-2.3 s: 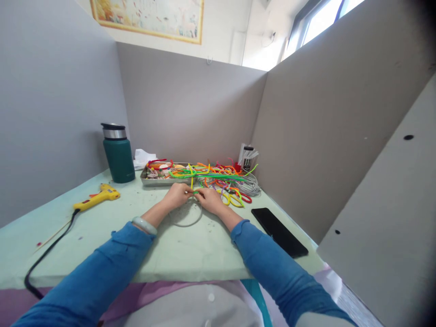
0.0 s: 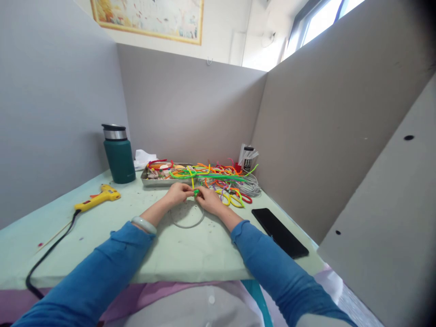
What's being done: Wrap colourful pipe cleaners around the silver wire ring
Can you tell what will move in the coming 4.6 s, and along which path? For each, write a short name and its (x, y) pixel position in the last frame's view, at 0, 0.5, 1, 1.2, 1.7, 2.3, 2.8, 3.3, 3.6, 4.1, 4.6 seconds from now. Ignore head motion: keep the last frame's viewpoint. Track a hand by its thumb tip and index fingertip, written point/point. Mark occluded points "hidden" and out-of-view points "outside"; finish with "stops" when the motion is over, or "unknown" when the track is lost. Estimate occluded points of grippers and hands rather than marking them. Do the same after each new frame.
yellow pipe cleaner: (193, 182) (192, 182) (192, 182) (192, 182) (191, 183) (189, 183) (189, 185) (189, 188) (188, 192) (188, 200) (188, 204)
right hand: (198, 197)/(194, 192) (196, 199)/(193, 194) (196, 200)/(193, 194) (200, 199)/(193, 194) (197, 197)/(195, 198) (197, 199)/(195, 199) (196, 199)/(197, 197) (195, 198)/(196, 197) (195, 197)/(196, 197) stops

